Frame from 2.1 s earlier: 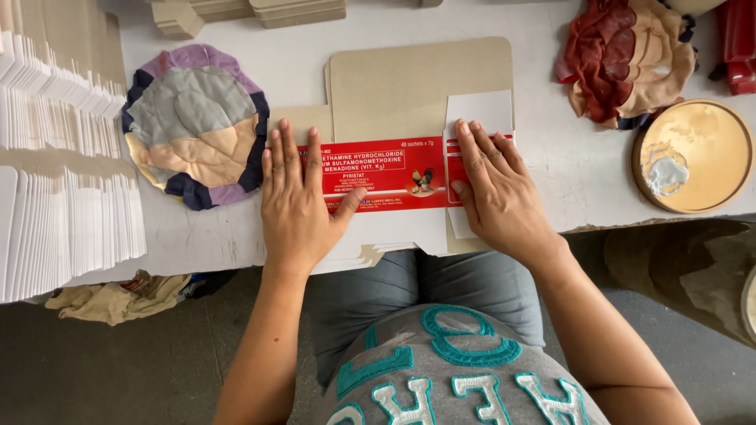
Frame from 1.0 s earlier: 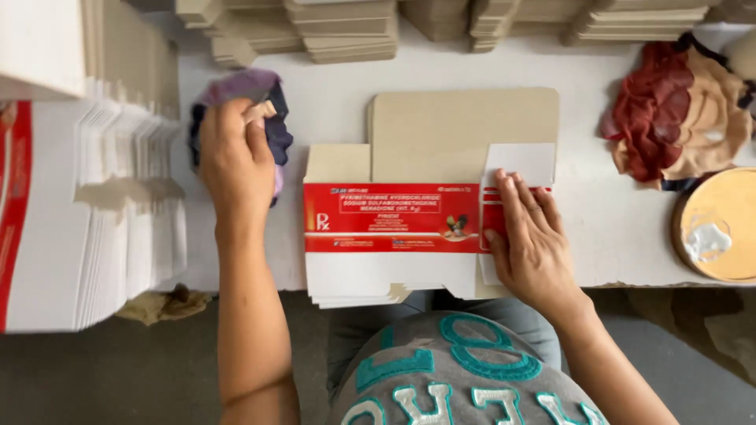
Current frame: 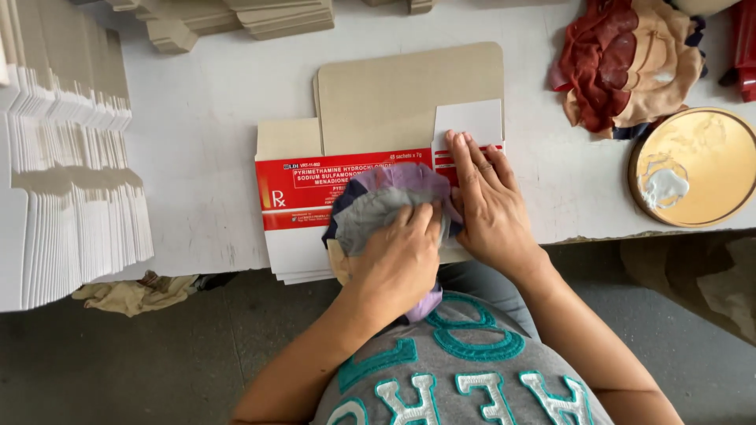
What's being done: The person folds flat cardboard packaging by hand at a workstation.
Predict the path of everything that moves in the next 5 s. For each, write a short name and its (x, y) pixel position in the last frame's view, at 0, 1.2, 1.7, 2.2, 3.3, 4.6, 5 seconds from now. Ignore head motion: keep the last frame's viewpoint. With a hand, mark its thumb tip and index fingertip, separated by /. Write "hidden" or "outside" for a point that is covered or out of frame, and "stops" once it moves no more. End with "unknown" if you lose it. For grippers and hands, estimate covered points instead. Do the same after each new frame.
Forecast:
round grey, peach and purple cloth pad: (390, 234) (184, 127) stops
left hand: (433, 245)/(436, 209) (347, 180)/(325, 152) (354, 187)/(334, 142) (326, 187)/(295, 137) (347, 189)/(301, 139) (395, 165)/(389, 123) (422, 166)/(409, 142)
right hand: (463, 194)/(463, 137) (416, 244)/(461, 134) (443, 169)/(461, 96) unknown

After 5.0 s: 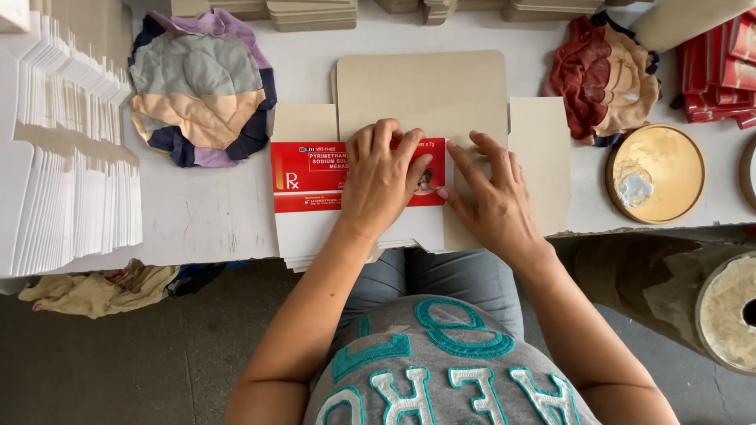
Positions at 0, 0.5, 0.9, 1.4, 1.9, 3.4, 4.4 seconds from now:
left hand: (428, 159)/(417, 135) (428, 157)/(416, 135) (428, 156)/(416, 135) (427, 153)/(415, 136) (420, 153)/(413, 133) (438, 163)/(415, 136) (313, 160)/(280, 123)
right hand: (439, 193)/(454, 142) (434, 202)/(445, 151) (435, 251)/(447, 200) (436, 249)/(449, 200) (484, 230)/(495, 194) (424, 224)/(466, 130) (430, 213)/(478, 129)

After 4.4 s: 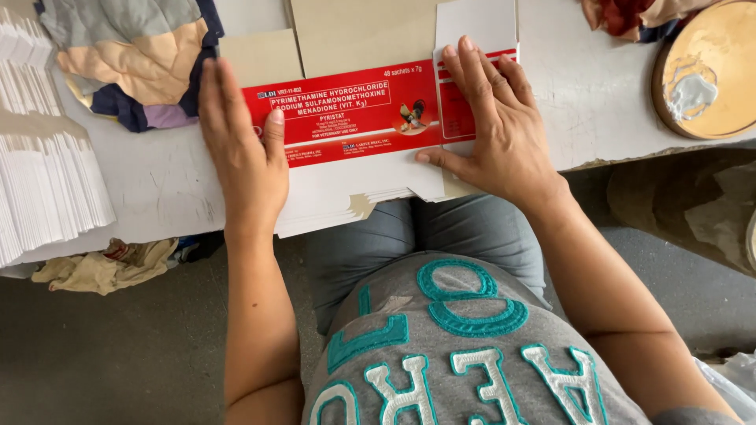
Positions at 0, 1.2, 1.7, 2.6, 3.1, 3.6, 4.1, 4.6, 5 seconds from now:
bunch of flat red and white cartons: (376, 109) (379, 100) (377, 92) (374, 96) (394, 86) (378, 105) (384, 100) (382, 87) (389, 98)
flat red and white carton: hidden hidden hidden hidden hidden hidden (355, 171) (228, 167) outside
left hand: (277, 111)/(226, 68) (274, 122)/(228, 82) (298, 102)/(260, 46) (263, 127)/(213, 82) (291, 155)/(236, 116) (261, 164)/(220, 141) (287, 216)/(212, 189) (166, 255)/(84, 208) outside
right hand: (418, 159)/(466, 48) (483, 75)/outside (465, 88)/(485, 12) (424, 142)/(505, 20) (452, 114)/(572, 8) (449, 118)/(558, 18) (465, 97)/(561, 19) (475, 89)/(569, 17) (466, 91)/(555, 17)

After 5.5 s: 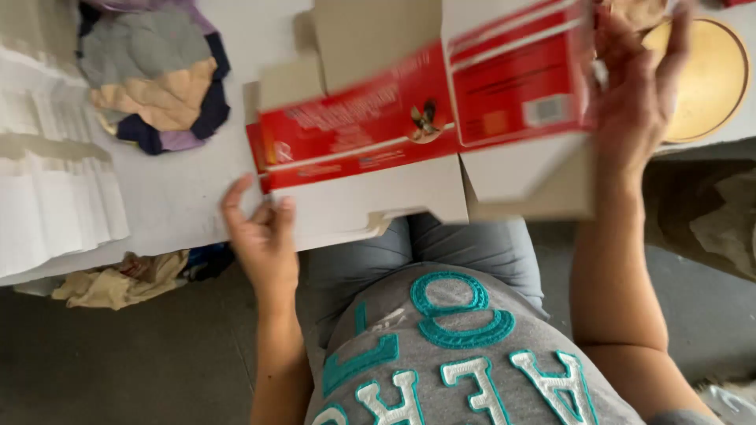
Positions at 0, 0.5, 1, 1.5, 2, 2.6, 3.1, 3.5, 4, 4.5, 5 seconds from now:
bunch of flat red and white cartons: (419, 116) (380, 138) (381, 138) (381, 137) (378, 135) (388, 132) (384, 133) (382, 134) (386, 126) (417, 127) (417, 113)
left hand: (276, 200)/(237, 174) (300, 159)/(269, 122) (430, 115)/(407, 89) (442, 150)/(410, 91) (443, 150)/(408, 88) (294, 154)/(258, 123) (419, 104)/(398, 91) (436, 128)/(407, 92) (319, 125)/(298, 94) (290, 164)/(252, 143) (284, 159)/(253, 144)
right hand: (621, 68)/(680, 23) (442, 125)/(455, 62) (416, 168)/(463, 59) (420, 187)/(462, 58) (422, 198)/(455, 62) (425, 194)/(463, 59) (419, 194)/(462, 58) (423, 200)/(457, 58) (454, 123)/(511, 43) (502, 95)/(571, 31) (506, 92)/(578, 27)

